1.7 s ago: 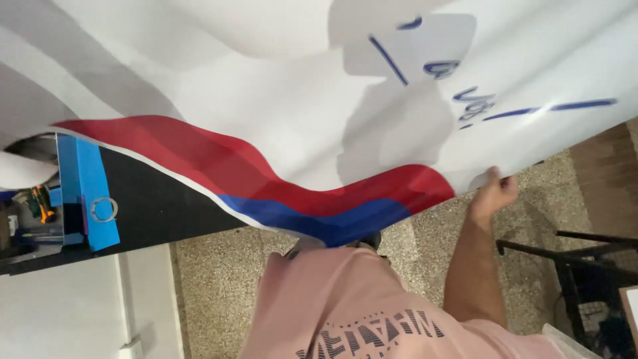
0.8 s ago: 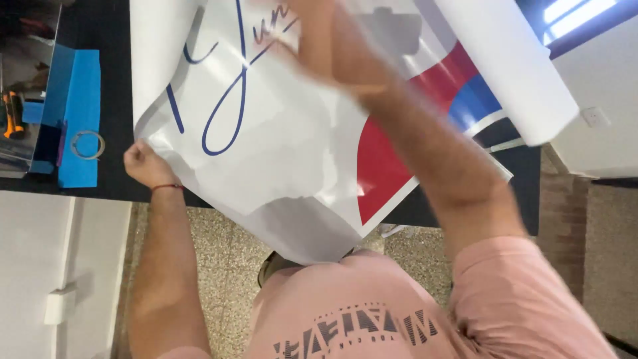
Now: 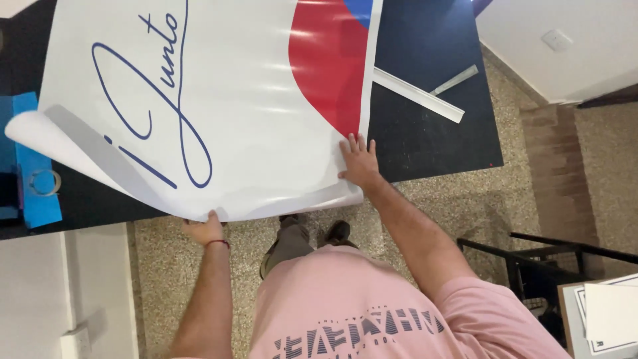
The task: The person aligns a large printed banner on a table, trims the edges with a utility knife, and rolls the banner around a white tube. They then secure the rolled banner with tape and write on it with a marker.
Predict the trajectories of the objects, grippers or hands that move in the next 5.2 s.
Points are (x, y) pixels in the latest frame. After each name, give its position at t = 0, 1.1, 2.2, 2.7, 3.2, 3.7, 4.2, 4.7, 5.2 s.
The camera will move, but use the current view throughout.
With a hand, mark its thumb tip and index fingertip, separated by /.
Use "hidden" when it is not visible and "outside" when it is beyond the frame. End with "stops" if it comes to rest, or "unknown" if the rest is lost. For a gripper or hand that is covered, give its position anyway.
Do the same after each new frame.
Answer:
large printed banner: (219, 70) (189, 37) (185, 28) (185, 28) (185, 28) (185, 28) (185, 28) (194, 24) (193, 26)
long white roll: hidden hidden outside outside outside (256, 7) outside (17, 150) (17, 150)
left hand: (216, 210)/(182, 216) (289, 186)/(276, 149) (291, 190)/(275, 152) (287, 191)/(271, 151) (288, 184)/(272, 151) (312, 105)/(278, 90) (72, 210)/(17, 195) (201, 154)/(172, 125) (319, 178)/(309, 178)
right hand: (338, 176)/(339, 144) (344, 120)/(350, 98) outside (571, 40)/(590, 28) (559, 118)/(568, 104) (304, 149)/(306, 117) (310, 159)/(312, 135) (341, 158)/(332, 151) (387, 123)/(388, 113)

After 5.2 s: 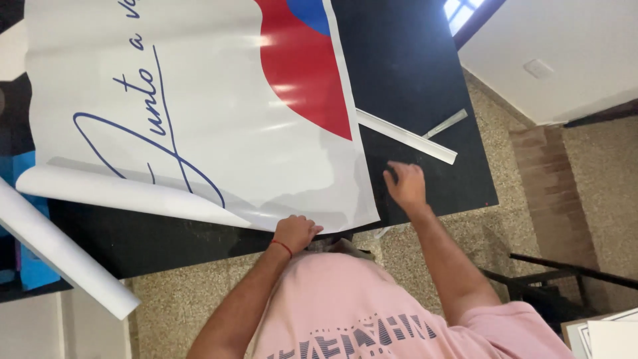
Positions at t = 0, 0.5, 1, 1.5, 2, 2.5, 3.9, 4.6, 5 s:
long white straightedge: (369, 121) (369, 145) (379, 195) (443, 172) (338, 102) (345, 107) (347, 116) (352, 126) (350, 126)
left hand: (321, 230)/(310, 229) (309, 222)/(313, 211) (289, 198)/(296, 187) (321, 221)/(328, 210) (323, 230)/(323, 204) (277, 224)/(259, 218) (352, 116)/(343, 95) stops
right hand: (386, 174)/(387, 165) (394, 165)/(399, 150) (446, 256)/(447, 265) (457, 311)/(451, 328) (365, 172)/(366, 174) (365, 185)/(368, 181) (374, 216)/(379, 218) stops

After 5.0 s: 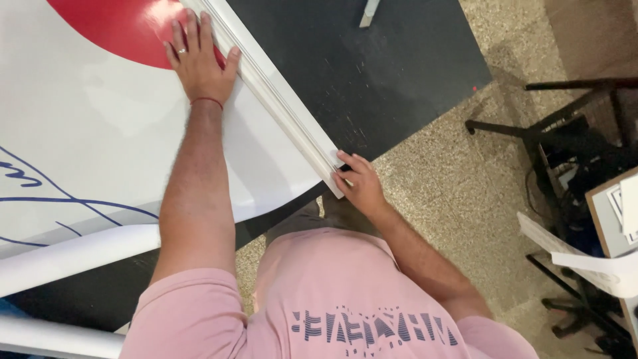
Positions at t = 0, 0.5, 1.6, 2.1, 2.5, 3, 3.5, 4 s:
long white straightedge: (239, 65) (216, 30) (215, 31) (217, 33) (219, 33) (222, 31) (225, 39) (226, 40)
left hand: (234, 44)/(203, 11) outside stops
right hand: (333, 173)/(337, 173) (338, 178)/(350, 182) (337, 178)/(345, 194) (337, 178)/(347, 194) (338, 178)/(350, 194) (336, 178)/(347, 195) (335, 180)/(342, 194) (334, 182)/(341, 195)

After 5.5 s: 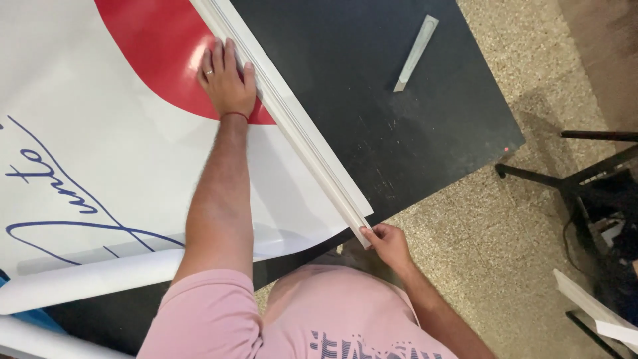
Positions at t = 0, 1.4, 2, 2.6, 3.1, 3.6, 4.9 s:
long white straightedge: (265, 95) (268, 94) (273, 97) (274, 99) (274, 98) (271, 93) (261, 73)
gray utility knife: (417, 53) (417, 53) (417, 53) (417, 53) (417, 53) (417, 53) (295, 148)
left hand: (248, 63)/(229, 39) (248, 63)/(230, 40) (251, 64)/(232, 41) (250, 65)/(232, 41) (251, 64)/(232, 41) (260, 75)/(233, 40) (249, 43)/(228, 33)
right hand: (361, 229)/(369, 243) (364, 229)/(375, 242) (364, 230)/(374, 244) (362, 230)/(371, 243) (363, 229)/(370, 241) (365, 227)/(379, 243) (326, 161)/(336, 157)

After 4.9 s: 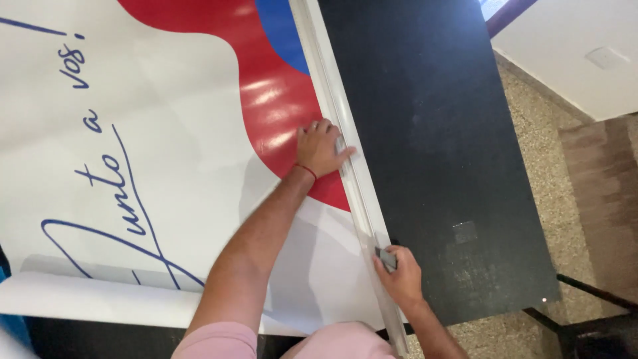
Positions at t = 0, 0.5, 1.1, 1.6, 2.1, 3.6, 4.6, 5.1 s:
long white straightedge: (351, 170) (338, 157) (338, 161) (337, 161) (339, 165) (347, 179) stops
gray utility knife: (385, 257) (384, 257) (388, 257) (388, 256) (387, 262) (319, 59) (371, 240) (374, 257)
left hand: (354, 147)/(336, 132) (318, 57)/(313, 60) (314, 58)/(312, 63) (314, 57)/(313, 63) (337, 129)/(317, 73) (344, 159)/(324, 101) (340, 158)/(322, 99) (345, 189)/(339, 175)
right hand: (379, 259)/(389, 258) (374, 257)/(386, 267) (375, 257)/(388, 268) (375, 257)/(387, 266) (376, 257)/(385, 266) (329, 73)/(326, 57) (384, 263)/(382, 238) (379, 254)/(376, 241)

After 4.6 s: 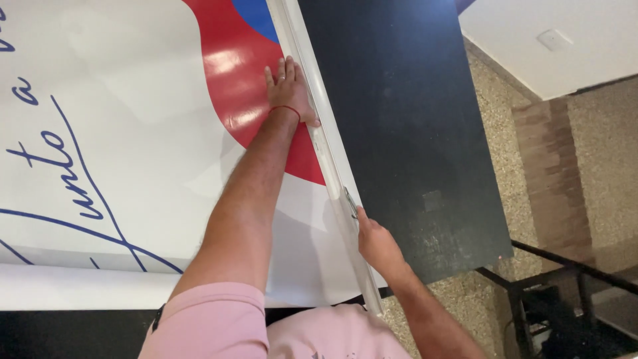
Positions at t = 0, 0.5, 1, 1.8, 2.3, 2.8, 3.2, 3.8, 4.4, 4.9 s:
large printed banner: (125, 120) (125, 120) (125, 120) (125, 120) (125, 120) (154, 186) (132, 190) (158, 248) (194, 284) (183, 279)
long white straightedge: (324, 150) (324, 150) (324, 150) (324, 150) (320, 157) (319, 154) (336, 162) (360, 213) (377, 230) (375, 201)
gray utility knife: (353, 206) (350, 211) (349, 198) (382, 300) (398, 302) (385, 288) (395, 280) (417, 343) (409, 355) (415, 330)
left hand: (317, 127)/(296, 63) (322, 160)/(316, 145) (356, 267)/(345, 215) (357, 265)/(344, 213) (355, 268)/(341, 215) (316, 301)/(306, 252) (270, 296)/(269, 299) (305, 358)/(306, 351) outside (267, 332)/(234, 310)
right hand: (363, 231)/(360, 208) (359, 223)/(355, 211) (357, 215)/(353, 205) (392, 325)/(385, 303) (392, 319)/(397, 313) (369, 308)/(377, 301) (381, 303)/(391, 293) outside/(403, 352) outside (407, 340)/(410, 344)

